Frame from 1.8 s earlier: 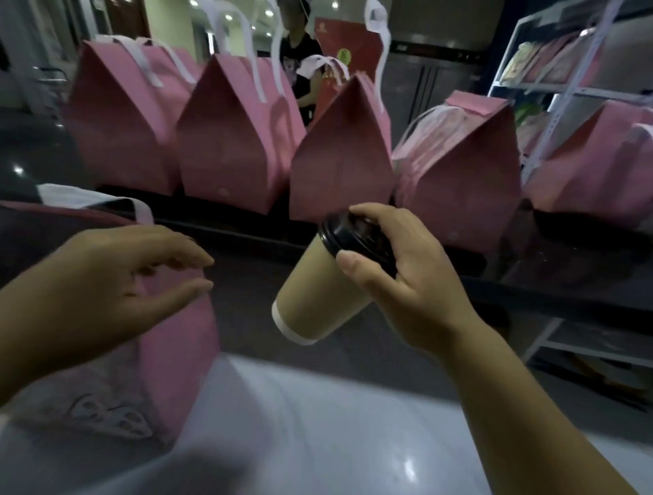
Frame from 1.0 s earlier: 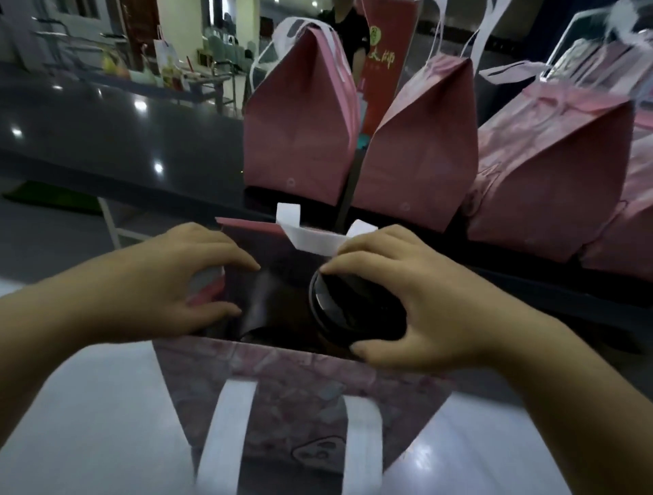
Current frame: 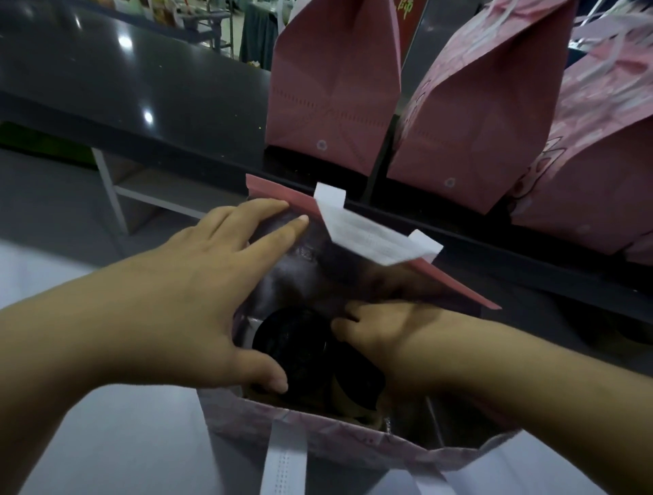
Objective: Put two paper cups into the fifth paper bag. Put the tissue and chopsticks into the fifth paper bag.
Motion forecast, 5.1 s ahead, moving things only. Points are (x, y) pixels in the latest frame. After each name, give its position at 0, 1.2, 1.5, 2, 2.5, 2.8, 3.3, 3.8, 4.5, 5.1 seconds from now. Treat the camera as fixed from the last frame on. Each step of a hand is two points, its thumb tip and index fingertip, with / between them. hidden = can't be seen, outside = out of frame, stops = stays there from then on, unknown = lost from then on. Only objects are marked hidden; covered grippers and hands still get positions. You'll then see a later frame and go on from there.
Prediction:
pink cat-print bag with white handles: (342, 429) (304, 298) stops
left hand: (299, 398)/(320, 197) outside outside outside outside outside outside outside outside outside
right hand: (376, 398)/(331, 333) outside outside outside outside outside outside outside outside outside

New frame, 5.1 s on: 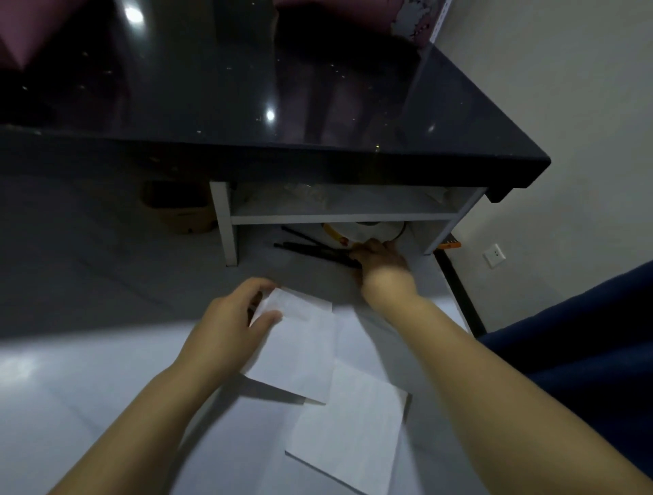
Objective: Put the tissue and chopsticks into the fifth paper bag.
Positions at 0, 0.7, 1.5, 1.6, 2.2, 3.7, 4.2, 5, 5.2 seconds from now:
white tissue: (294, 345) (281, 358) outside outside outside hidden hidden hidden hidden
wrapped dark chopsticks: (318, 253) (329, 284) (277, 327) (281, 308) (267, 272) hidden hidden hidden hidden
wrapped dark chopsticks: (322, 249) (332, 275) (291, 307) (295, 285) (278, 308) stops
left hand: (279, 310)/(276, 283) (265, 329)/(256, 290) (97, 464)/(96, 478) outside outside unknown
right hand: (358, 266)/(353, 249) (371, 312)/(357, 292) (327, 370)/(319, 351) (328, 362)/(318, 347) (278, 321)/(290, 308) unknown

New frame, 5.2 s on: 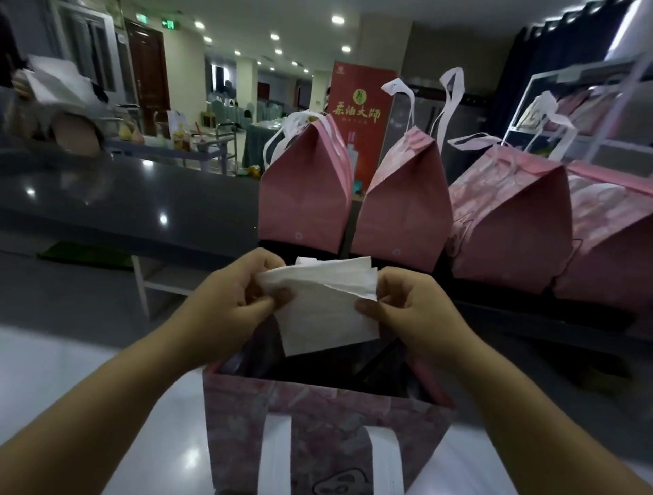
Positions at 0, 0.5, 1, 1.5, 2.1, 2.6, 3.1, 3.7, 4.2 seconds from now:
pink cat-print bag with white handles: (321, 418) (321, 418) (313, 429) (315, 421) (312, 423) (306, 434) (304, 440) (307, 435) (307, 435)
left hand: (293, 292)/(293, 286) (260, 323)/(264, 291) (275, 400)/(270, 332) (270, 359)/(284, 335) (260, 364)/(282, 351) (248, 373)/(259, 361) (241, 393)/(255, 373) (301, 359)/(302, 348) (261, 354)/(272, 350)
right hand: (352, 301)/(360, 299) (344, 308)/(350, 304) (380, 422)/(385, 367) (384, 390)/(371, 357) (395, 391)/(383, 366) (396, 400)/(389, 381) (380, 406)/(381, 393) (338, 367)/(342, 347) (386, 377)/(384, 370)

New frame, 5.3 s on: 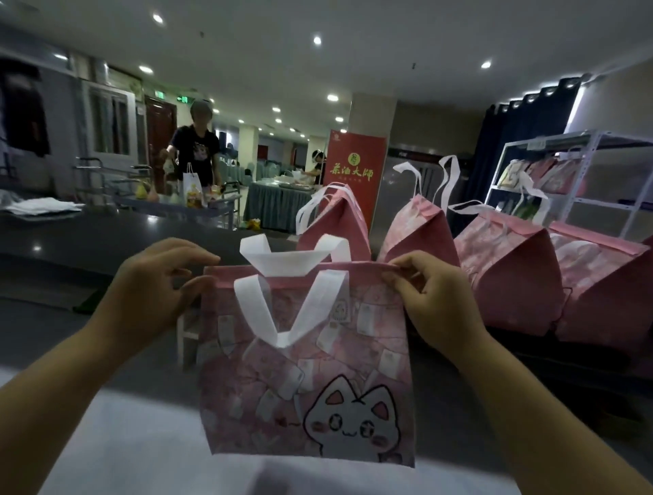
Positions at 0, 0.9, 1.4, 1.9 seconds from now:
pink cat-print bag with white handles: (308, 362) (203, 243) (230, 236) (253, 229)
left hand: (212, 290)/(213, 262) (188, 253)/(193, 218) (214, 246)/(213, 217) (239, 237)/(235, 217)
right hand: (385, 272)/(385, 273) (206, 191)/(224, 192) (254, 241)/(260, 228) (278, 232)/(284, 227)

